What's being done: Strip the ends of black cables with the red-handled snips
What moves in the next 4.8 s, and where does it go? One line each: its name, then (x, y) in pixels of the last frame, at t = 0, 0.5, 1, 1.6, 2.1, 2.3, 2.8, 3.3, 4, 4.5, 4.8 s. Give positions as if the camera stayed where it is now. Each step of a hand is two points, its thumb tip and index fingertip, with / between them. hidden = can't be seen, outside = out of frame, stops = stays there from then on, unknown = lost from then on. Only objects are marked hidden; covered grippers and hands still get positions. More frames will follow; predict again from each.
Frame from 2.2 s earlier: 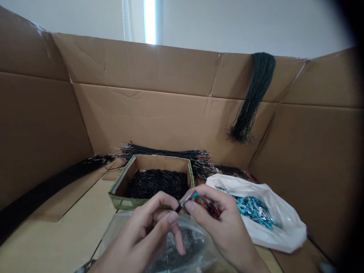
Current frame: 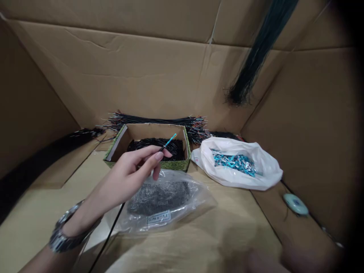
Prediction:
black cable: (162, 149) (161, 155) (161, 160) (157, 151) (162, 159) (162, 163) (166, 157) (162, 157) (161, 156) (161, 155) (165, 157)
red-handled snips: hidden (197, 137) (200, 144) (188, 171) (206, 151) (207, 153) (206, 152) (199, 153) (196, 155) (198, 154) (207, 153)
left hand: (166, 155)/(171, 157) (162, 159)/(169, 166) (161, 163)/(174, 168) (159, 158)/(167, 169) (160, 164)/(165, 179) (163, 170)/(167, 162) (161, 161)/(170, 168) (163, 161)/(165, 173) (162, 161)/(166, 172) (163, 156)/(163, 172) (165, 160)/(168, 172)

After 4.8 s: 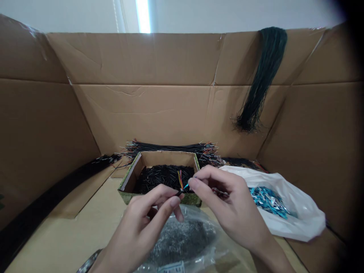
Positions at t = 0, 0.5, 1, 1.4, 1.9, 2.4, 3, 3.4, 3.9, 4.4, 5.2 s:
black cable: (178, 194) (174, 190) (169, 189) (158, 206) (161, 206) (161, 206) (163, 205) (176, 201) (185, 218) (186, 237) (166, 212)
red-handled snips: (220, 193) (217, 191) (217, 201) (214, 200) (209, 207) (208, 205) (202, 205) (189, 202) (220, 217) (220, 231) (202, 219)
left hand: (178, 197)/(181, 211) (174, 192)/(176, 191) (171, 189)/(176, 196) (178, 203)/(181, 215) (179, 207)/(181, 215) (181, 205)/(178, 218) (179, 202)/(182, 212) (178, 204)/(180, 212) (184, 214)/(190, 230) (189, 238)/(199, 266) (169, 212)/(167, 225)
right hand: (190, 180)/(193, 195) (189, 178)/(193, 194) (192, 191)/(184, 183) (205, 206)/(192, 190) (202, 210)/(194, 199) (202, 208)/(194, 198) (199, 204)/(193, 195) (195, 206)/(194, 209) (210, 217)/(195, 221) (199, 243)/(196, 245) (181, 205)/(180, 208)

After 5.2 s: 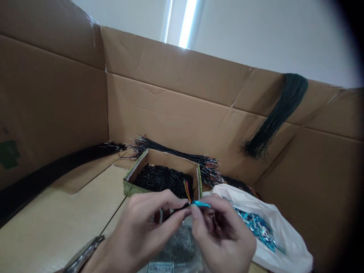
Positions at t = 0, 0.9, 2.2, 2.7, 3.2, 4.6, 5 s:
black cable: (181, 209) (179, 212) outside (175, 245) (186, 189) (185, 190) (188, 191)
red-handled snips: (215, 222) (214, 217) outside outside hidden (218, 185) (212, 177)
left hand: (182, 209)/(180, 219) (189, 213)/(183, 222) unknown
right hand: (195, 206)/(197, 208) (201, 213)/(197, 218) outside/(270, 226) outside unknown

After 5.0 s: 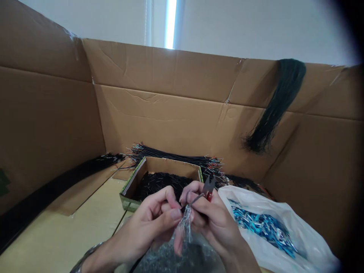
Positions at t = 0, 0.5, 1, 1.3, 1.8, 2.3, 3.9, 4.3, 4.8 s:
black cable: (182, 210) (172, 194) (168, 203) (168, 203) (153, 214) (169, 235) outside outside outside
red-handled snips: (209, 190) (225, 201) (190, 214) (199, 211) (204, 235) (199, 244) (179, 243) (193, 248) (195, 252)
left hand: (181, 207)/(174, 216) (175, 197)/(174, 203) (174, 204)/(177, 202) (175, 204)/(175, 205) (163, 213)/(161, 218) (169, 244)/(170, 247) (163, 254)/(157, 265) (170, 242)/(162, 262) (174, 255)/outside
right hand: (188, 194)/(184, 201) (199, 190)/(196, 187) (185, 209)/(178, 206) (187, 206)/(184, 196) (189, 235)/(188, 235) (186, 251)/(193, 264) (178, 255)/(174, 260) (188, 252)/(190, 260) (190, 257)/(191, 269)

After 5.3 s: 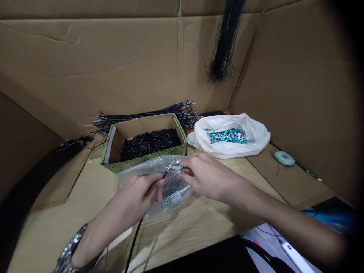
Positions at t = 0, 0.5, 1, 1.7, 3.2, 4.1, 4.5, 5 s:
black cable: (139, 225) (140, 226) (140, 227) (135, 229) (130, 232) (134, 229) (139, 222) (140, 223)
red-handled snips: (184, 171) (188, 168) (181, 175) (179, 175) (191, 171) (180, 178) (181, 172) (179, 172)
left hand: (164, 180)/(163, 198) (165, 181)/(162, 199) (165, 183)/(163, 200) (163, 181)/(160, 198) (164, 168)/(166, 177) (167, 171)/(167, 190) (167, 168)/(166, 187) (170, 172)/(172, 190)
right hand: (181, 175)/(182, 177) (185, 172)/(187, 176) (177, 178)/(182, 183) (174, 177)/(177, 181) (188, 176)/(186, 173) (184, 184)/(183, 189) (188, 181)/(181, 182) (190, 183)/(175, 172)

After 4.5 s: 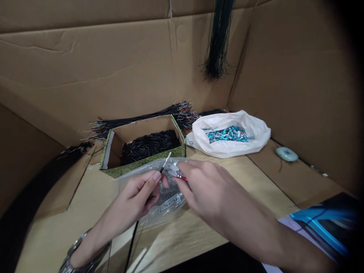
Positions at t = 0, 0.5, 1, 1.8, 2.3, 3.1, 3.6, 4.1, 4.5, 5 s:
black cable: (135, 229) (137, 230) (137, 229) (153, 178) (141, 175) (147, 166) (143, 169) (129, 178) (134, 181) (132, 181)
red-handled snips: (178, 175) (176, 175) (178, 173) (190, 148) (169, 149) (177, 153) (174, 150) (172, 156) (175, 163) (174, 161)
left hand: (163, 172)/(164, 191) (167, 176)/(169, 194) (164, 174)/(168, 190) (163, 177)/(157, 197) (151, 175)/(158, 173) (146, 166)/(155, 183) (148, 168)/(154, 167) (144, 169)/(151, 174) (148, 172)/(154, 183) (148, 172)/(152, 183)
right hand: (185, 185)/(178, 186) (187, 186)/(172, 176) (182, 181)/(176, 177) (173, 153)/(185, 159) (150, 155)/(157, 161) (172, 159)/(153, 158) (169, 158)/(163, 162) (165, 166)/(152, 155) (168, 169)/(157, 160) (168, 167)/(156, 158)

